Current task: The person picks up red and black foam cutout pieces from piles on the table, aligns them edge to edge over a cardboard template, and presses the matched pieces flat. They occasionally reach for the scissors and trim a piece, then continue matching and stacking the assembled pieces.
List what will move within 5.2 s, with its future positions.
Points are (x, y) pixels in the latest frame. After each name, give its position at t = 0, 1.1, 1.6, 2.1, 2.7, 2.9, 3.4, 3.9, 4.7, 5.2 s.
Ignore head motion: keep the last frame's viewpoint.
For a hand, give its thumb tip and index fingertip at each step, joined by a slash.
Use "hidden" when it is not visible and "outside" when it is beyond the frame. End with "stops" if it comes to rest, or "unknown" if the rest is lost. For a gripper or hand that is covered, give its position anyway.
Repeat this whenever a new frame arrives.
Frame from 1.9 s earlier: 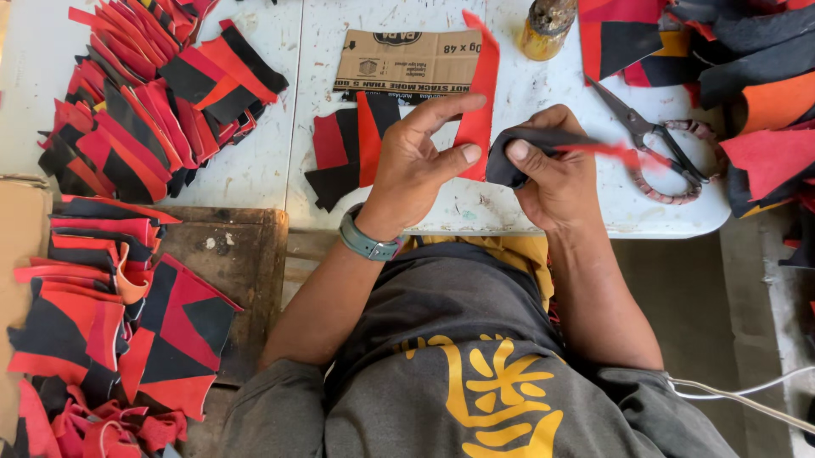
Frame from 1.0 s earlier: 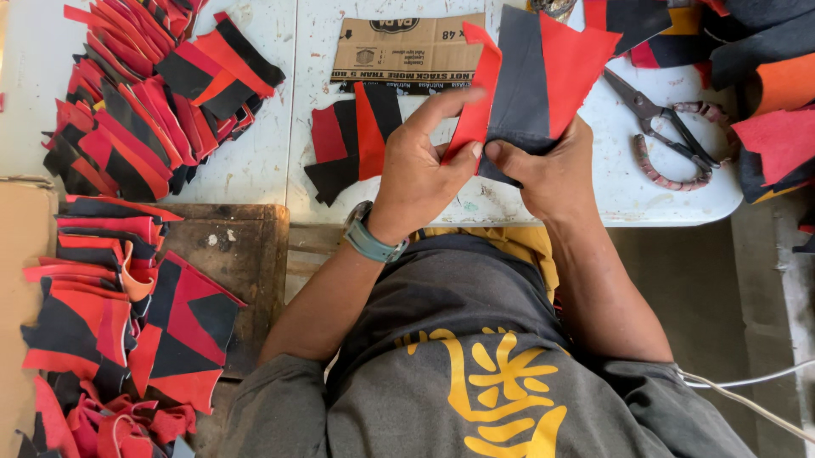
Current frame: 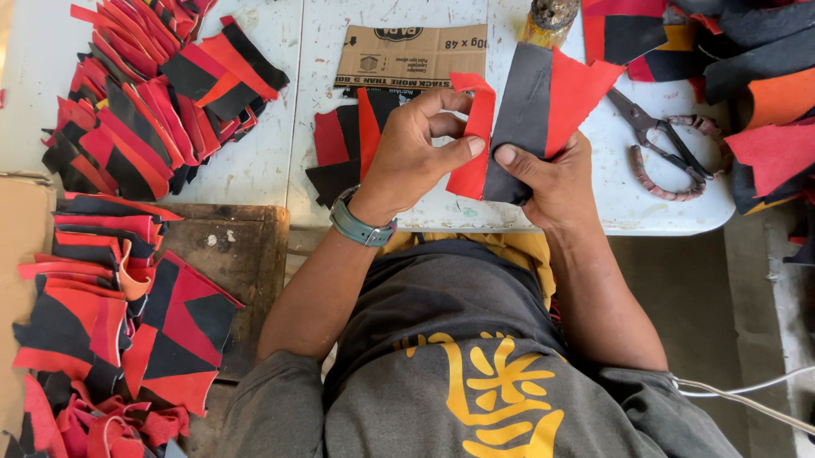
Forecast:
narrow red foam strip: (476, 135) (464, 211) (459, 199) (464, 188) (471, 181) (448, 206) (448, 225) (460, 248) (447, 255) (443, 270)
black foam piece with red triangle: (540, 114) (533, 183) (531, 173) (536, 177) (537, 172) (517, 178) (524, 191) (520, 238) (501, 244) (499, 260)
left hand: (478, 143)/(477, 110) (471, 175)/(477, 135) (473, 160)/(467, 123) (474, 183)/(458, 140) (475, 174)/(460, 133) (468, 154)/(467, 116) (461, 156)/(441, 123) (479, 185)/(481, 165) (468, 176)/(459, 133) (477, 171)/(471, 167)
right hand: (497, 151)/(508, 116) (499, 191)/(509, 152) (497, 180)/(508, 138) (493, 192)/(508, 145) (495, 183)/(509, 146) (482, 196)/(490, 149) (489, 192)/(500, 149) (529, 194)/(531, 148) (494, 190)/(506, 178) (501, 186)/(507, 179)

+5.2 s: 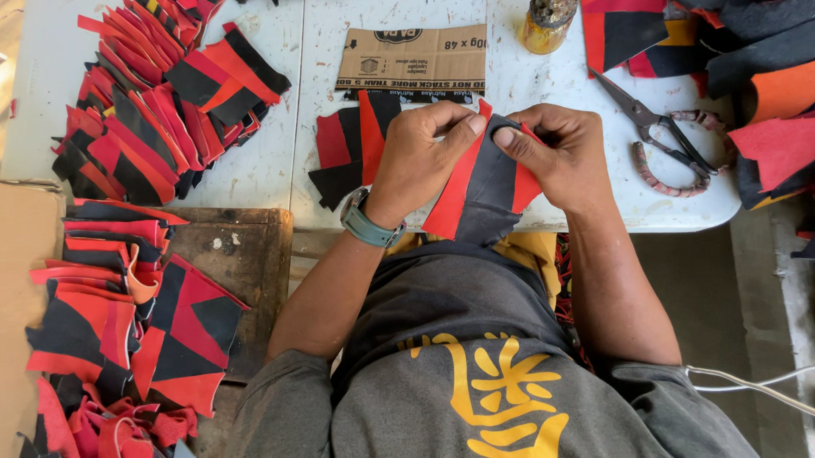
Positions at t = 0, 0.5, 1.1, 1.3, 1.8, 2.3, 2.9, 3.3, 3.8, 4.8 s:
narrow red foam strip: (460, 178) (451, 179) (444, 183) (437, 210) (452, 172) (439, 141) (426, 180) (427, 197) (417, 233) (417, 233)
black foam piece with red triangle: (497, 178) (486, 179) (475, 189) (473, 199) (481, 165) (452, 128) (437, 178) (443, 200) (427, 249) (427, 249)
left hand: (482, 121)/(478, 122) (477, 111)/(475, 111) (471, 106)/(468, 123) (471, 118)/(463, 127) (465, 133)/(458, 138) (450, 160)/(459, 99) (446, 200)/(446, 133) (441, 223)/(449, 142) (442, 237)/(456, 153) (427, 248)/(442, 159)
right hand: (499, 136)/(504, 132) (488, 136)/(491, 126) (487, 134)/(489, 133) (486, 138)/(490, 143) (491, 114)/(499, 118) (489, 194)/(509, 120) (437, 198)/(451, 144) (445, 211)/(462, 157) (431, 249)/(447, 189) (432, 254)/(450, 204)

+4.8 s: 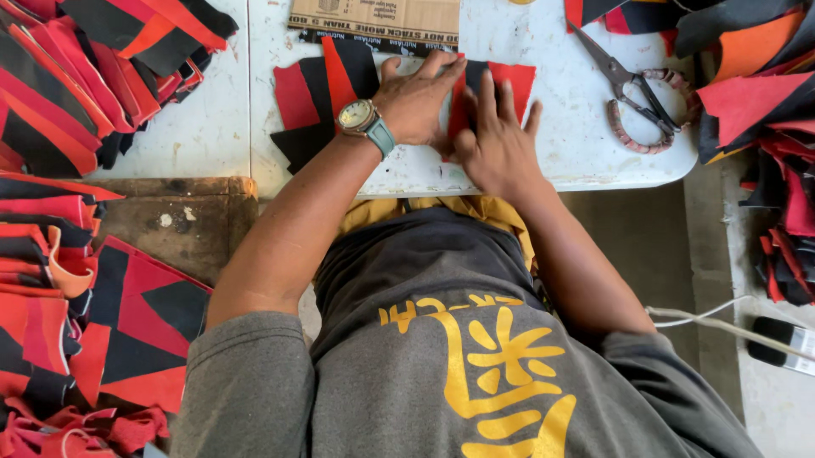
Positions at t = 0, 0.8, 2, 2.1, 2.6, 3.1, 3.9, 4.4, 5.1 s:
left hand: (446, 150)/(463, 54) (440, 154)/(460, 58) (441, 178)/(454, 68) (438, 189)/(442, 76) (444, 181)/(446, 69) (439, 173)/(444, 72) (439, 178)/(446, 77) (449, 175)/(454, 79) (445, 180)/(451, 86)
right hand: (465, 143)/(477, 95) (449, 141)/(463, 88) (445, 183)/(467, 130) (448, 200)/(464, 135) (498, 212)/(493, 177) (465, 170)/(465, 169) (468, 181)/(463, 144) (479, 177)/(474, 144) (472, 197)/(466, 156)

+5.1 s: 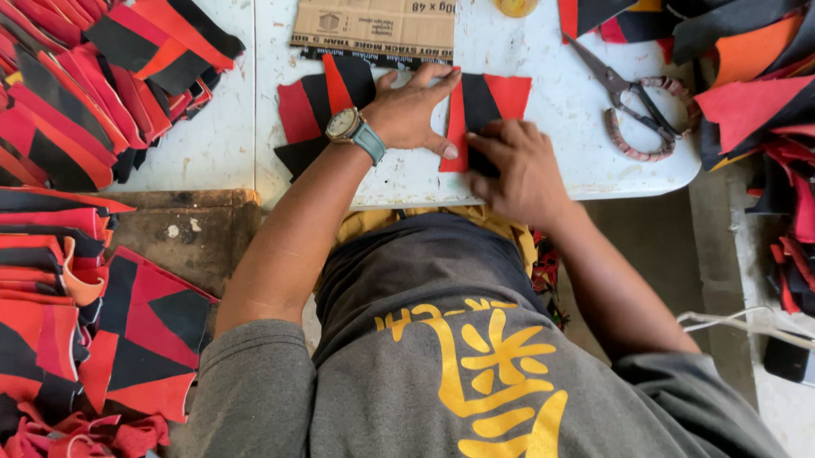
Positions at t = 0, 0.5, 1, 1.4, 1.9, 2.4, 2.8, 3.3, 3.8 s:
narrow red foam strip: (456, 121) (456, 121) (456, 121) (456, 121) (456, 121) (456, 121) (456, 121) (441, 83) (444, 51)
black foam piece with red triangle: (492, 112) (492, 112) (492, 112) (492, 112) (492, 112) (492, 112) (492, 112) (472, 65) (473, 21)
crimson, black and red patchwork panel: (325, 109) (325, 109) (325, 109) (325, 109) (325, 109) (325, 109) (348, 113) (376, 42) (372, 11)
left hand: (451, 162)/(455, 72) (453, 160)/(454, 70) (445, 162)/(448, 71) (445, 165)/(445, 70) (443, 165)/(448, 78) (326, 80)/(277, 45) (369, 108)/(354, 72) (402, 71)/(397, 40) (390, 71)/(404, 32)
right hand: (476, 173)/(469, 133) (452, 152)/(463, 108) (446, 155)/(455, 113) (452, 162)/(457, 114) (457, 209)/(459, 194) (469, 169)/(479, 119) (472, 131)/(496, 77) (472, 35)/outside outside

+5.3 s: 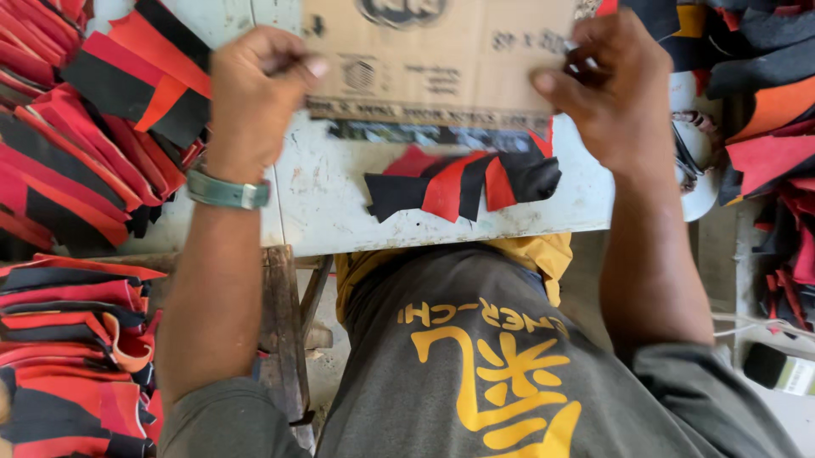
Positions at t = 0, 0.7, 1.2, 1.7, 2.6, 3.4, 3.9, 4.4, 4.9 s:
printed cardboard template: (436, 61) (640, 77) (518, 91) (490, 162) (498, 175) (494, 179) (505, 183) (505, 178) (409, 155)
left hand: (319, 62)/(305, 53) (464, 249)/(440, 188) (480, 232)/(464, 191) (451, 196)/(439, 188) (441, 203)/(421, 205) (444, 208)/(429, 173) (450, 206)/(433, 166) (449, 190)/(432, 155) (436, 168)/(408, 126)
right hand: (541, 75)/(575, 49) (790, 131)/outside (604, 158)/(615, 145) (596, 177)/(611, 164) (586, 170)/(605, 160) (591, 225)/(601, 197) (595, 226)/(605, 201) (586, 215)/(601, 188) (568, 247)/(590, 198)

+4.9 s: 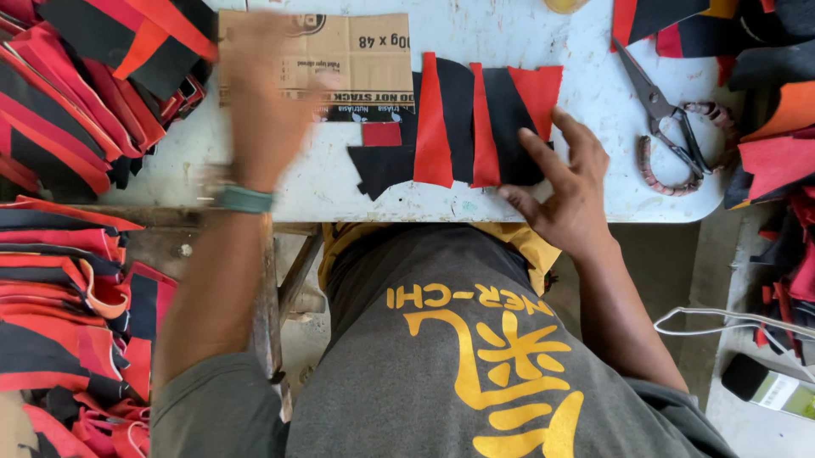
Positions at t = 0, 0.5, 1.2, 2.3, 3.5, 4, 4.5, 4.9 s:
crimson, black and red patchwork panel: (415, 131) (424, 117) (426, 117) (424, 118) (423, 119) (423, 120) (413, 136) (413, 136)
printed cardboard template: (317, 66) (335, 65) stops
left hand: (340, 80)/(300, 19) (456, 172)/(468, 99) (460, 172)/(468, 116) (455, 172)/(465, 123) (454, 177)/(461, 130) (451, 177)/(459, 128) (388, 74)/(357, 26) (290, 67)/(239, 38)
right hand: (499, 192)/(525, 135) (483, 185)/(498, 156) (488, 182)/(497, 159) (485, 185)/(487, 160) (488, 182)/(491, 162) (490, 181)/(487, 167) (492, 190)/(486, 175) (514, 173)/(527, 148)

